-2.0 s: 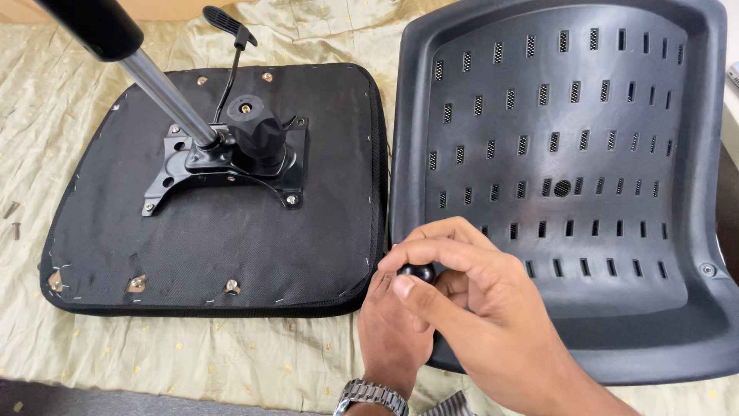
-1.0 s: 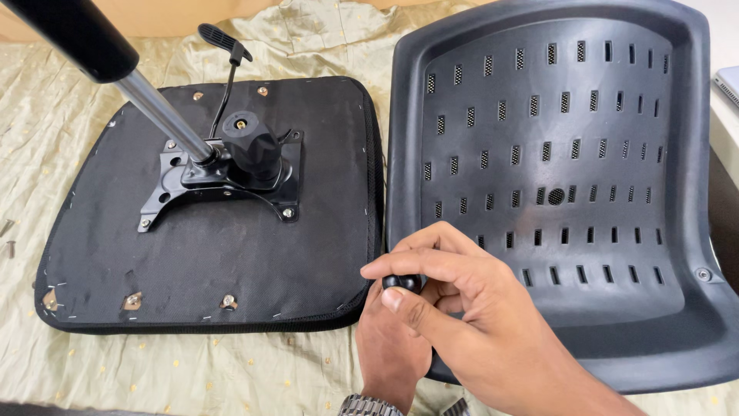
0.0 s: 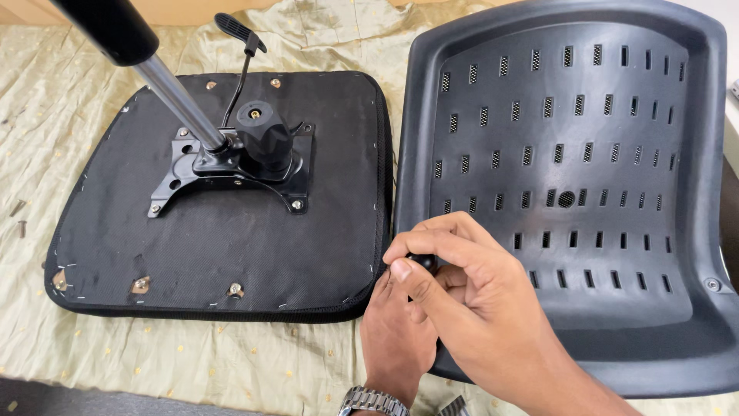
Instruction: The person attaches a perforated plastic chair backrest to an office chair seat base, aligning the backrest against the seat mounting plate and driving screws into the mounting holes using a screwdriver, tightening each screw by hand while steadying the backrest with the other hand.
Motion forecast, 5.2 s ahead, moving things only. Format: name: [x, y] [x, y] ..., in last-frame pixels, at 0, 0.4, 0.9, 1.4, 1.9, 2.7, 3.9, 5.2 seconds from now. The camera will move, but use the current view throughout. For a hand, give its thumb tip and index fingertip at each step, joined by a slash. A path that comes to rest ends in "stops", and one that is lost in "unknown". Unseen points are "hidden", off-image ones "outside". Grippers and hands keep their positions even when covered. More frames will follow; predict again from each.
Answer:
black-handled screwdriver: [421, 263] [429, 254] [417, 263] [403, 277] [420, 260] [424, 255] [426, 265] [425, 248]
left hand: [434, 295]/[418, 273] [422, 288]/[412, 280] [431, 289]/[405, 253] [438, 294]/[423, 286] [431, 287]/[400, 250] [428, 279]/[405, 251] [423, 297]/[405, 264] [431, 287]/[407, 258]
right hand: [405, 272]/[392, 264] [426, 261]/[405, 243] [418, 272]/[395, 259] [388, 291]/[388, 267] [417, 269]/[402, 245] [420, 261]/[408, 238] [444, 267]/[410, 243] [418, 255]/[407, 239]

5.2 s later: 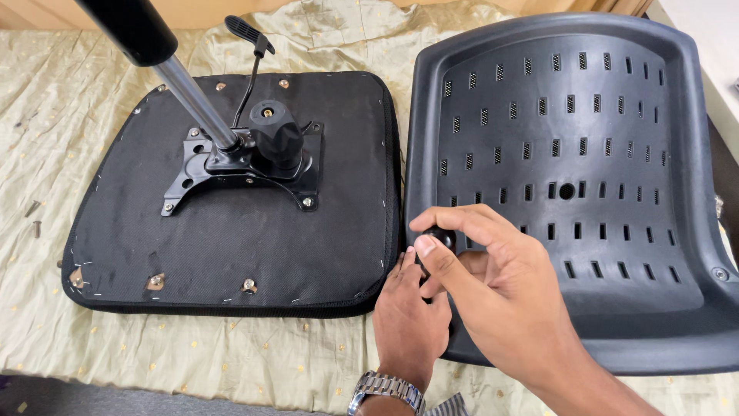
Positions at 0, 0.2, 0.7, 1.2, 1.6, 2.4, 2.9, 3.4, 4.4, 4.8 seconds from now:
black-handled screwdriver: [436, 243] [440, 238] [436, 250] [496, 246] [500, 263] [470, 279] [461, 281] [439, 296] [451, 275] [464, 271]
perforated black plastic chair backrest: [567, 191] [567, 191] [567, 190] [573, 186] [582, 194] [578, 193] stops
left hand: [440, 284]/[415, 255] [436, 284]/[424, 278] [439, 285]/[413, 252] [454, 280]/[416, 253] [448, 286]/[416, 261] [430, 285]/[407, 251] [431, 283]/[410, 256] [433, 282]/[423, 262] [439, 285]/[431, 279] [439, 280]/[434, 278]
right hand: [430, 249]/[419, 234] [443, 239]/[425, 218] [427, 275]/[432, 241] [506, 244]/[517, 198] [508, 270]/[518, 228] [476, 291]/[476, 251] [446, 288]/[454, 257] [447, 296]/[432, 278] [451, 282]/[436, 251] [460, 272]/[462, 246]

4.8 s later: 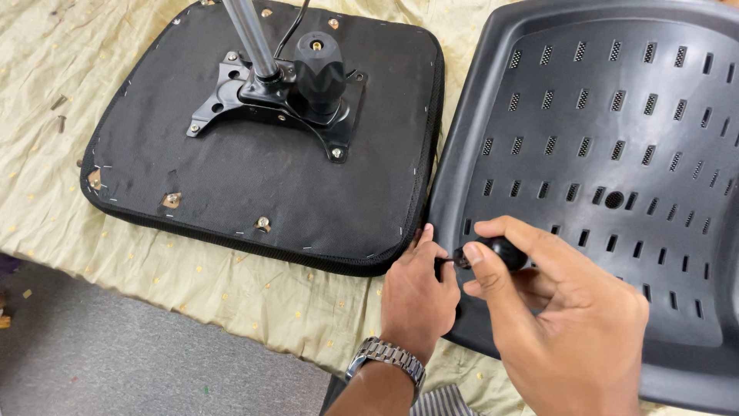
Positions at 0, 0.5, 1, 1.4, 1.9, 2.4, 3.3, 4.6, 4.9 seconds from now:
black-handled screwdriver: [485, 254] [485, 236] [478, 228] [472, 220] [468, 218] [206, 171] [153, 159] [368, 200] [541, 213]
perforated black plastic chair backrest: [613, 200] [603, 197] [593, 194] [587, 197] [584, 196] stops
small metal screw: [61, 124] [61, 124] [61, 124] [61, 124] [61, 124] [61, 124] [106, 140] hidden hidden
left hand: [447, 262]/[442, 259] [447, 256]/[441, 258] [451, 251]/[445, 256] [455, 252]/[444, 259] [460, 259]/[450, 257] [189, 189]/[200, 186] [116, 155]/[107, 135] [226, 166]/[241, 164] [420, 273]/[401, 305]
right hand: [480, 254]/[488, 229] [487, 226]/[488, 212] [473, 215]/[478, 202] [451, 229]/[469, 200] [443, 227]/[479, 189] [194, 186]/[221, 161] [167, 147]/[195, 152] [431, 164]/[409, 185] [595, 209]/[594, 215]

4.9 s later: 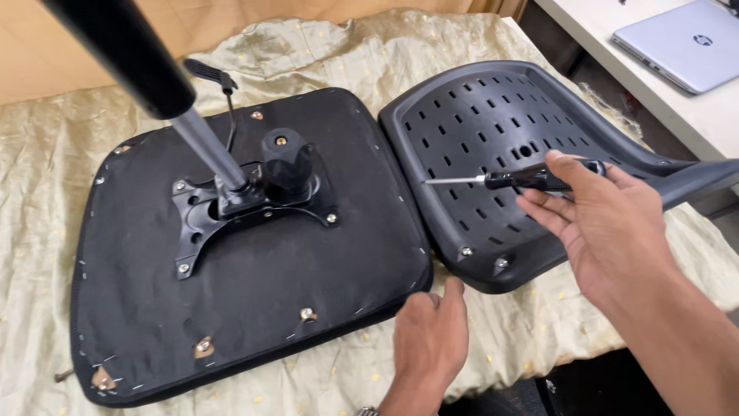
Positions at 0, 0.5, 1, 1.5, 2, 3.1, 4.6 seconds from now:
black-handled screwdriver: [520, 178] [556, 152] [545, 145] [507, 160] [452, 181] [609, 225] [712, 271]
perforated black plastic chair backrest: [525, 150] [525, 152] [509, 142] [487, 135] [475, 154] [452, 162] [442, 167]
left hand: [451, 276]/[448, 313] [485, 251]/[487, 270] [463, 225]/[456, 244] [385, 201]/[370, 216] [327, 199]/[318, 218] [591, 205]/[590, 215] [580, 260]/[573, 263]
right hand: [556, 156]/[556, 161] [581, 159]/[554, 169] [542, 220]/[547, 180] [527, 231]/[526, 192] [455, 253]/[464, 221] [622, 240]/[618, 226] [704, 272]/outside

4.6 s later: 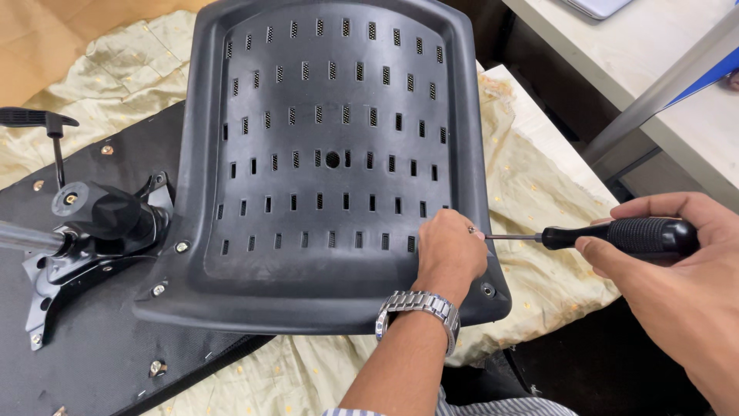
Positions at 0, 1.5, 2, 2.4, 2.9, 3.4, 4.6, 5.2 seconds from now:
black-handled screwdriver: [595, 237] [623, 224] [604, 254] [589, 259] [577, 269] [581, 269] [583, 267] [621, 239]
left hand: [480, 237]/[477, 240] [472, 231]/[473, 235] [478, 250]/[484, 241] [478, 247]/[475, 229] [484, 237]/[475, 236] [477, 254]/[472, 243] [475, 248]/[476, 253] [479, 247]/[481, 238]
right hand: [584, 241]/[625, 218] [613, 230]/[665, 201] [600, 255]/[642, 234] [580, 260]/[615, 240] [570, 272]/[605, 260] [569, 274]/[612, 263] [571, 268]/[615, 257] [626, 233]/[665, 210]

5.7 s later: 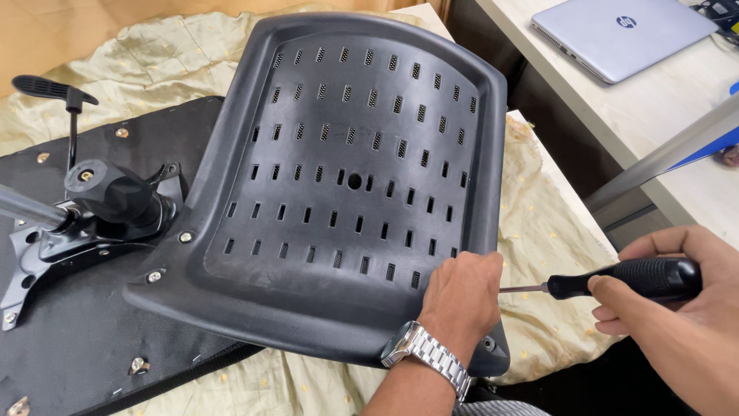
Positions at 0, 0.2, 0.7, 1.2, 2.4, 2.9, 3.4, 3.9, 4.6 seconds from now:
black-handled screwdriver: [603, 283] [590, 271] [574, 271] [567, 261] [569, 249] [575, 248] [577, 246] [574, 247] [603, 229]
left hand: [484, 281]/[483, 285] [483, 283]/[484, 291] [488, 280]/[486, 290] [495, 274]/[488, 289] [494, 287]/[486, 288] [493, 284]/[486, 289] [490, 285]/[488, 289] [487, 294]/[488, 295] [496, 264]/[492, 271]
right hand: [600, 278]/[632, 260] [611, 260]/[613, 236] [575, 256]/[597, 257] [570, 240]/[603, 262] [579, 237]/[581, 214] [593, 234]/[594, 212] [589, 229]/[580, 207] [571, 235]/[584, 211] [618, 195]/[633, 198]

